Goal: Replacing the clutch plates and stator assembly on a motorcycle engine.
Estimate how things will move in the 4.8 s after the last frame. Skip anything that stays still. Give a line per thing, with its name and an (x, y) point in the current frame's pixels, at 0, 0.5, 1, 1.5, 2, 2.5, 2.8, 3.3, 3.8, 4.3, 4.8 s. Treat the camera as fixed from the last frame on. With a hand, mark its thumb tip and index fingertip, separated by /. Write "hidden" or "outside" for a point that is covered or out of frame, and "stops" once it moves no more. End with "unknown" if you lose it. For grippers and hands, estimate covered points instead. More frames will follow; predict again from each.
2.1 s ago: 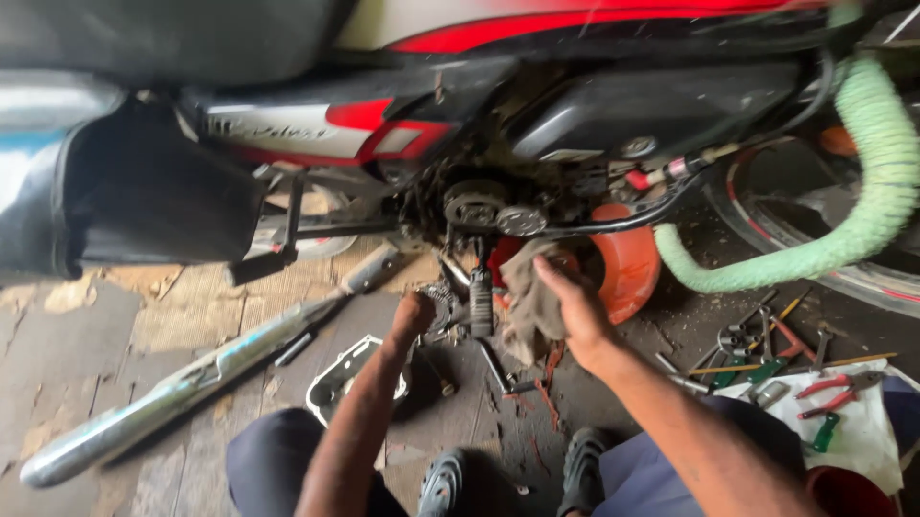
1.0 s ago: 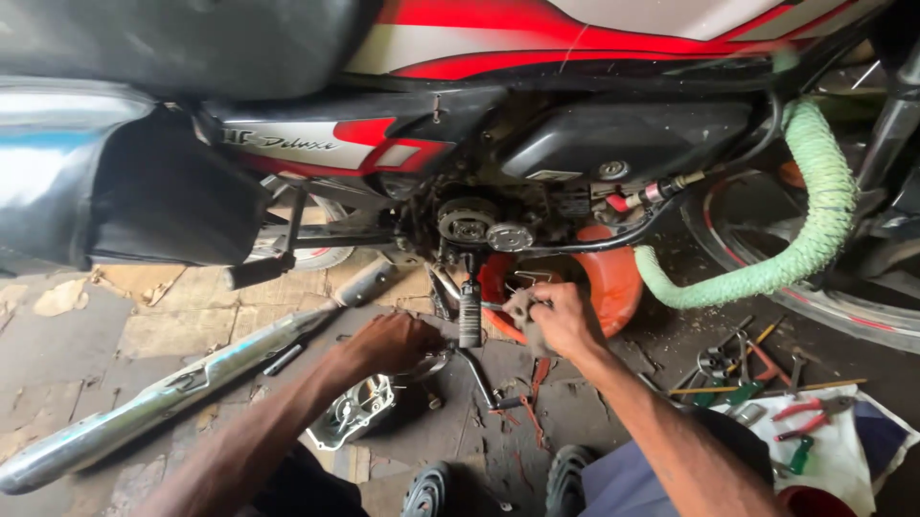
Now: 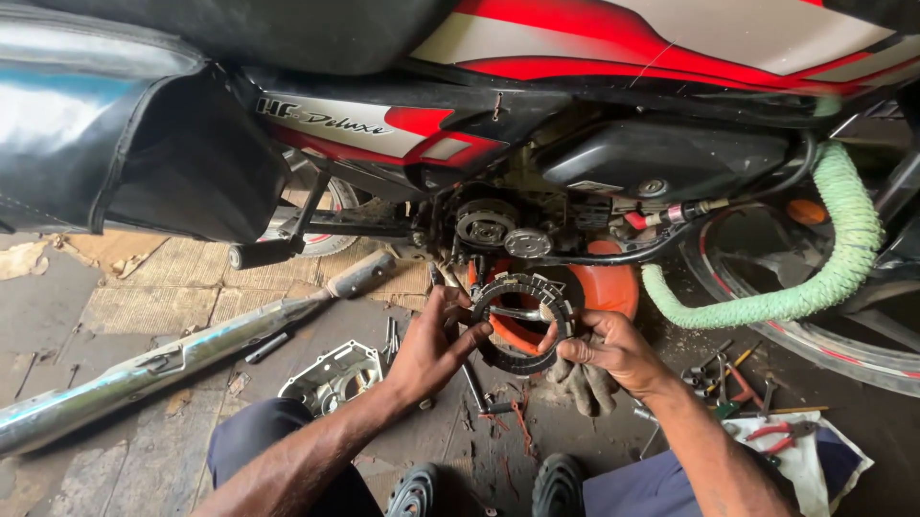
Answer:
grey-brown rag: (584, 379) (577, 373) (582, 369) (569, 382) (580, 367) (571, 383) (573, 384) (582, 365) (587, 353) (545, 388) (557, 412)
stack of ring-shaped clutch plates: (520, 323) (511, 317) (535, 302) (511, 323) (533, 305) (512, 325) (513, 329) (482, 307) (464, 288) (496, 337) (492, 344)
left hand: (483, 329)/(462, 304) (465, 322)/(461, 310) (416, 279)/(408, 252) (471, 330)/(462, 322) (435, 295)/(429, 281) (472, 329)/(466, 317) (476, 337)/(467, 324) (449, 307)/(447, 298) (434, 296)/(420, 258) (467, 327)/(486, 344) (453, 318)/(467, 324)
right hand: (564, 347)/(549, 334) (559, 339)/(552, 332) (572, 324)/(562, 322) (552, 342)/(542, 340) (574, 319)/(555, 321) (560, 334)/(542, 334) (559, 338)/(542, 339) (584, 316)/(564, 319) (598, 306)/(576, 307) (539, 338)/(522, 342) (550, 362)/(521, 341)

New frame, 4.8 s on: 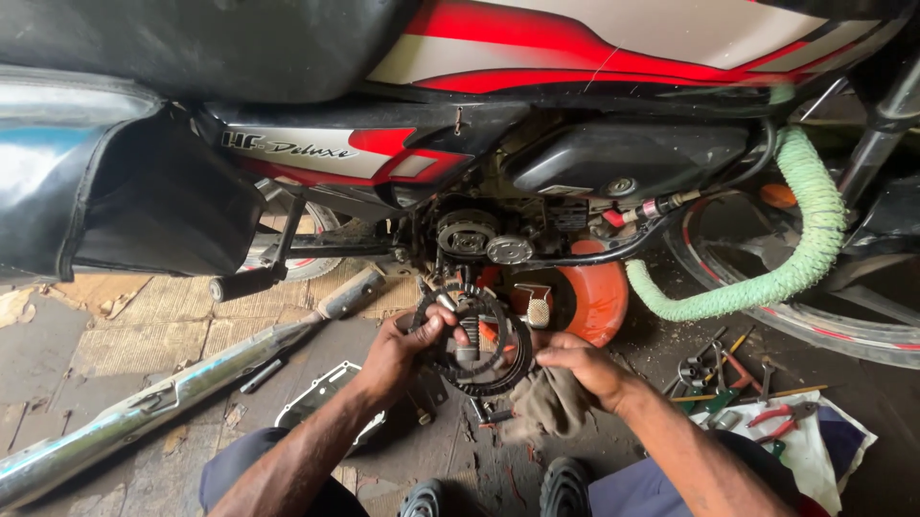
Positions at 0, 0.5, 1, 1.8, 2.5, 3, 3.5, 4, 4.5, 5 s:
grey-brown rag: (548, 405) (548, 391) (554, 379) (548, 386) (545, 407) (563, 382) (547, 389) (553, 388) (549, 394) (560, 365)
stack of ring-shaped clutch plates: (480, 342) (481, 331) (492, 324) (485, 333) (481, 349) (520, 319) (493, 330) (497, 331) (495, 332) (461, 295)
left hand: (439, 318)/(454, 323) (448, 323)/(447, 300) (444, 325)/(442, 321) (429, 311)/(445, 312) (433, 323)/(445, 321) (386, 296)/(409, 289) (457, 389)/(491, 352) (471, 393)/(502, 356) (465, 389)/(499, 360) (406, 297)/(434, 290)
right hand: (538, 356)/(510, 338) (527, 354)/(517, 345) (534, 343)/(535, 336) (534, 343)/(526, 342) (527, 363)/(517, 354) (557, 333)/(545, 328) (537, 339)/(526, 340) (537, 340)/(527, 336) (535, 343)/(527, 342) (575, 317)/(558, 321)

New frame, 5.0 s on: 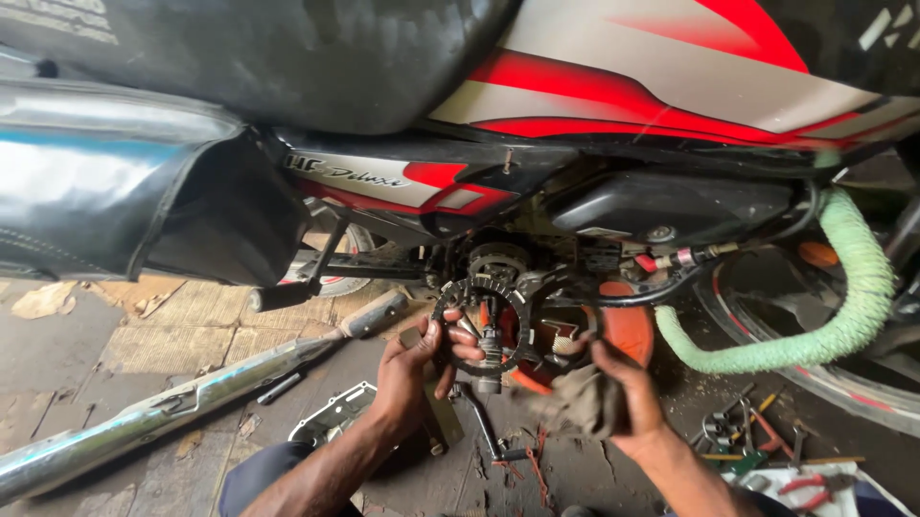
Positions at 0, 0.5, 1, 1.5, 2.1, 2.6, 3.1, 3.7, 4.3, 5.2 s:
grey-brown rag: (578, 402) (575, 412) (573, 419) (591, 392) (575, 418) (589, 423) (584, 415) (576, 417) (576, 421) (568, 421)
stack of ring-shaped clutch plates: (483, 325) (543, 336) (534, 345) (538, 312) (531, 347) (536, 350) (536, 341) (527, 350) (520, 346) (518, 359)
left hand: (429, 323)/(457, 318) (443, 345)/(460, 318) (478, 363)/(483, 373) (447, 334)/(459, 341) (465, 371)/(473, 359) (458, 380)/(487, 375) (484, 404)/(505, 404) (495, 427)/(518, 414) (478, 392)/(485, 392) (483, 364)/(474, 333)
right hand: (595, 355)/(578, 357) (586, 364)/(576, 359) (568, 369)/(562, 362) (612, 343)/(601, 340) (583, 363)/(566, 365) (580, 378)/(570, 368) (578, 363)/(571, 357) (574, 369)/(565, 362) (574, 366)/(560, 361) (559, 373)/(548, 372)

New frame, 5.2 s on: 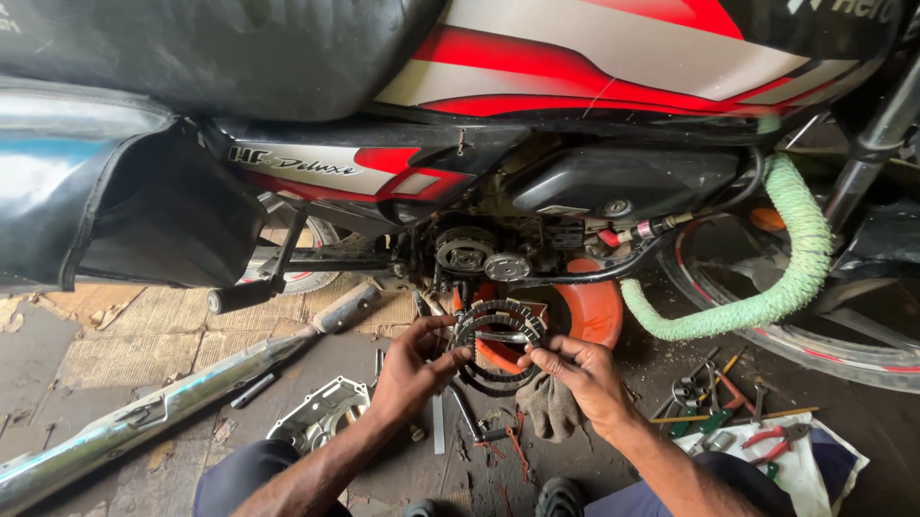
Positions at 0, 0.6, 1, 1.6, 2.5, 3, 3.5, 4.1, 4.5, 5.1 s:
grey-brown rag: (551, 404) (551, 399) (552, 405) (579, 400) (578, 400) (579, 403) (579, 401) (576, 403) (596, 386) (582, 393)
stack of ring-shaped clutch plates: (497, 346) (476, 317) (477, 319) (515, 348) (514, 349) (515, 350) (516, 350) (513, 353) (532, 352) (514, 356)
left hand: (463, 355)/(452, 324) (423, 324)/(400, 282) (427, 325)/(389, 272) (470, 401)/(498, 385) (467, 402)/(501, 389) (468, 406)/(503, 392) (470, 406)/(502, 389) (469, 407)/(497, 388) (476, 430)/(509, 392) (469, 430)/(483, 405)
right hand: (539, 356)/(528, 357) (551, 344)/(536, 348) (542, 352)/(529, 356) (576, 335)/(563, 341) (577, 345)/(566, 334) (575, 344)/(564, 336) (576, 341)/(563, 334) (571, 344)/(557, 338) (592, 327)/(580, 322) (575, 328)/(559, 311)

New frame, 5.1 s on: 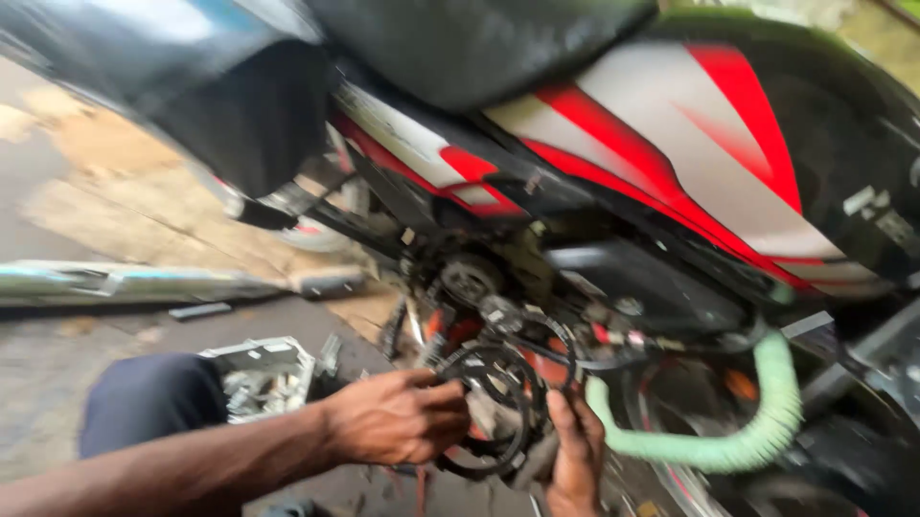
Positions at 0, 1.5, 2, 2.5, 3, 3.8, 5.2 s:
grey-brown rag: (535, 460) (551, 479) (511, 452) (510, 437) (512, 441) (535, 401) (502, 424)
stack of ring-shaped clutch plates: (496, 395) (505, 400) (460, 372) (483, 356) (496, 361) (455, 371) (458, 363)
left hand: (427, 441)/(451, 425) (431, 455)/(455, 439) (390, 424)/(435, 408) (417, 382)/(429, 362) (382, 346)/(381, 351) (416, 340)/(425, 369) (423, 381)/(426, 366)
right hand: (560, 399)/(549, 376) (572, 402)/(554, 384) (521, 397)/(504, 383) (529, 392)/(508, 382) (533, 392)/(511, 383) (451, 422)/(455, 408) (460, 417)/(525, 373)

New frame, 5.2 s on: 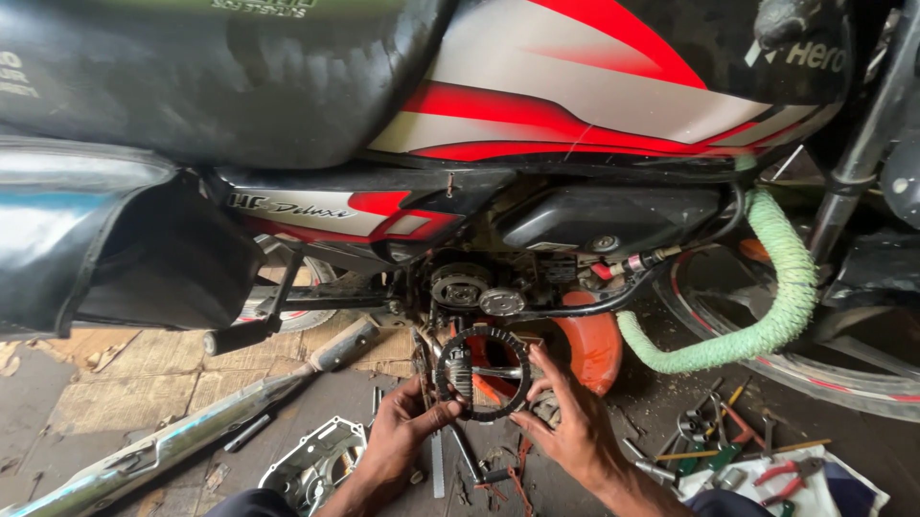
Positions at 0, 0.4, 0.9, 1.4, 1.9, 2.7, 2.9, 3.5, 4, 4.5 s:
grey-brown rag: (543, 411) (543, 406) (545, 402) (546, 406) (545, 406) (542, 411) (555, 438) stops
stack of ring-shaped clutch plates: (483, 373) (483, 370) (485, 369) (488, 374) (484, 385) (479, 390) (435, 389) (462, 427) (482, 472) (506, 472)
left hand: (457, 409)/(456, 393) (454, 407)/(455, 393) (453, 407)/(455, 395) (450, 403)/(455, 394) (443, 396)/(450, 389) (444, 396)/(453, 387) (443, 398)/(446, 387) (462, 430)/(465, 411) (460, 445)/(458, 441) (432, 444)/(429, 445)
right hand: (515, 418)/(547, 350) (513, 417)/(546, 347) (517, 412)/(548, 343) (522, 410)/(549, 341) (526, 411)/(544, 338) (524, 410)/(531, 342) (526, 411)/(523, 339) (524, 432)/(511, 381) (523, 423)/(514, 385) (531, 382)/(526, 350)

